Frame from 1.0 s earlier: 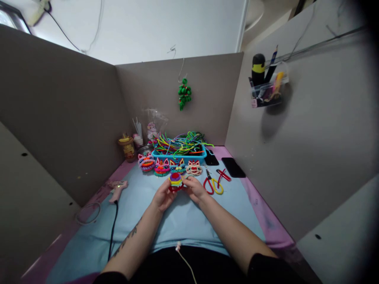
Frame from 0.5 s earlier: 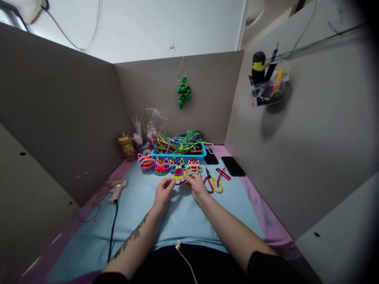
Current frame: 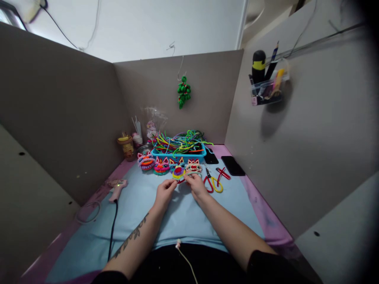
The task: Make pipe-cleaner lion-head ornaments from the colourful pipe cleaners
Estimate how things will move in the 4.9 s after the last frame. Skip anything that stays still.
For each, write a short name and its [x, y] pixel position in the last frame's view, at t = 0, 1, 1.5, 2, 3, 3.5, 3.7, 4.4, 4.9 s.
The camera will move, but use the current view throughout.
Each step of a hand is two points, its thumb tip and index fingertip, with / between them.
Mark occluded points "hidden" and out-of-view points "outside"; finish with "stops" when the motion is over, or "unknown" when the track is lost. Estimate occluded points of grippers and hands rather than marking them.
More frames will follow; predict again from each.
multicoloured coiled pipe-cleaner lion head, unfinished: [179, 174] [177, 175] [176, 174] [178, 176] [177, 175] [176, 176] [175, 176] [176, 177] [168, 176]
left hand: [177, 183]/[177, 183] [178, 183]/[177, 186] [178, 182]/[176, 185] [178, 182]/[178, 184] [175, 180]/[175, 183] [176, 182]/[171, 174] [177, 181]/[171, 174] [176, 181]/[171, 173] [169, 178]/[163, 172]
right hand: [184, 175]/[186, 175] [183, 177]/[184, 177] [182, 177]/[184, 178] [182, 176]/[183, 180] [179, 178]/[179, 179] [180, 179]/[179, 179] [179, 180]/[179, 180] [179, 180]/[179, 181] [189, 171]/[190, 173]

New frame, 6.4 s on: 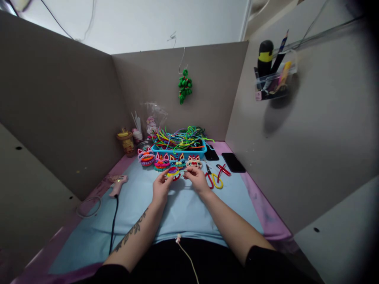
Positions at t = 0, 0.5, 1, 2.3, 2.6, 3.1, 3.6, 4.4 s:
right hand: [185, 172]/[185, 172] [184, 172]/[184, 172] [185, 172]/[185, 172] [183, 177]/[184, 178] [181, 178]/[183, 179] [178, 180]/[178, 175] [179, 181]/[174, 176] [184, 178]/[181, 173]

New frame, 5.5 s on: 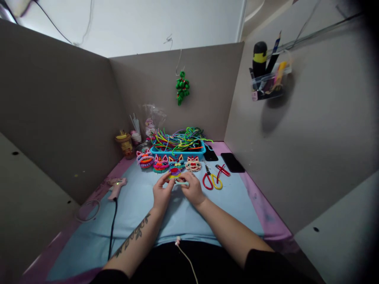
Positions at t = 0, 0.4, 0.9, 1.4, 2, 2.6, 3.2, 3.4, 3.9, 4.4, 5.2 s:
left hand: [174, 179]/[171, 173] [173, 179]/[171, 173] [174, 180]/[172, 174] [176, 180]/[174, 174] [175, 179]/[173, 172] [173, 178]/[173, 174] [172, 178]/[171, 172] [176, 180]/[175, 174] [178, 182]/[178, 176] [177, 182]/[173, 172] [176, 181]/[164, 171]
right hand: [183, 181]/[178, 180] [181, 178]/[179, 179] [180, 177]/[179, 178] [180, 178]/[180, 178] [180, 178]/[180, 179] [187, 173]/[186, 173] [179, 177]/[181, 170] [181, 175]/[182, 173] [182, 173]/[182, 177] [183, 173]/[182, 177] [183, 172]/[182, 173]

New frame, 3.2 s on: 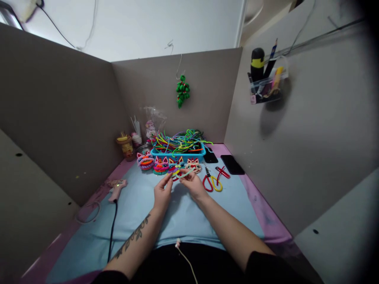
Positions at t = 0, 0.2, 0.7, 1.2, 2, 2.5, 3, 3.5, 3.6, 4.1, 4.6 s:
left hand: [173, 179]/[172, 174] [176, 182]/[176, 175] [178, 184]/[179, 178] [177, 184]/[173, 174] [176, 183]/[165, 172] [176, 182]/[168, 169] [178, 184]/[168, 168] [168, 178]/[165, 171] [169, 178]/[166, 172] [175, 180]/[169, 169] [178, 182]/[172, 172]
right hand: [180, 179]/[181, 172] [181, 177]/[182, 175] [183, 175]/[183, 179] [183, 175]/[183, 179] [184, 174]/[182, 175] [182, 175]/[181, 170] [182, 176]/[180, 172] [184, 174]/[181, 170] [185, 174]/[183, 171] [180, 182]/[178, 182] [183, 180]/[179, 180]

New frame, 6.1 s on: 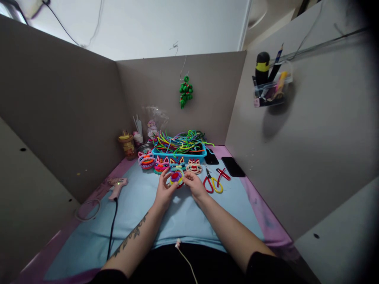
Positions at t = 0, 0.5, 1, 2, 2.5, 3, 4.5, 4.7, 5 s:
left hand: [177, 182]/[169, 169] [177, 182]/[172, 172] [177, 184]/[172, 172] [175, 186]/[177, 176] [176, 186]/[178, 177] [176, 184]/[176, 176] [181, 186]/[179, 176] [179, 181]/[178, 176] [180, 179]/[178, 173]

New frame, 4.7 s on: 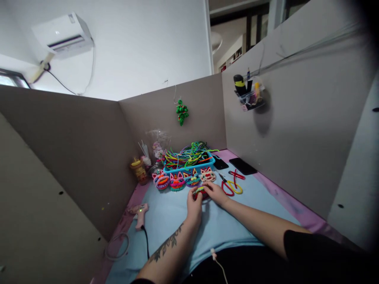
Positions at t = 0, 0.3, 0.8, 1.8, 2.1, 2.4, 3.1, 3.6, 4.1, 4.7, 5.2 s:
multicoloured coiled pipe-cleaner lion head, unfinished: [201, 193] [201, 192] [201, 192] [203, 196] [202, 198] [203, 200] [205, 202] [204, 202] [205, 201] [206, 203] [201, 199]
left hand: [200, 192]/[196, 187] [201, 189]/[196, 185] [202, 191]/[198, 186] [202, 196]/[201, 187] [198, 196]/[200, 189] [198, 196]/[201, 190] [201, 196]/[203, 191] [200, 197]/[202, 195] [201, 196]/[203, 194] [201, 197]/[202, 196] [197, 194]/[198, 192]
right hand: [204, 187]/[202, 186] [205, 187]/[203, 186] [205, 186]/[204, 186] [206, 189]/[205, 188] [205, 190]/[205, 191] [205, 192]/[207, 193] [205, 192]/[205, 192] stops

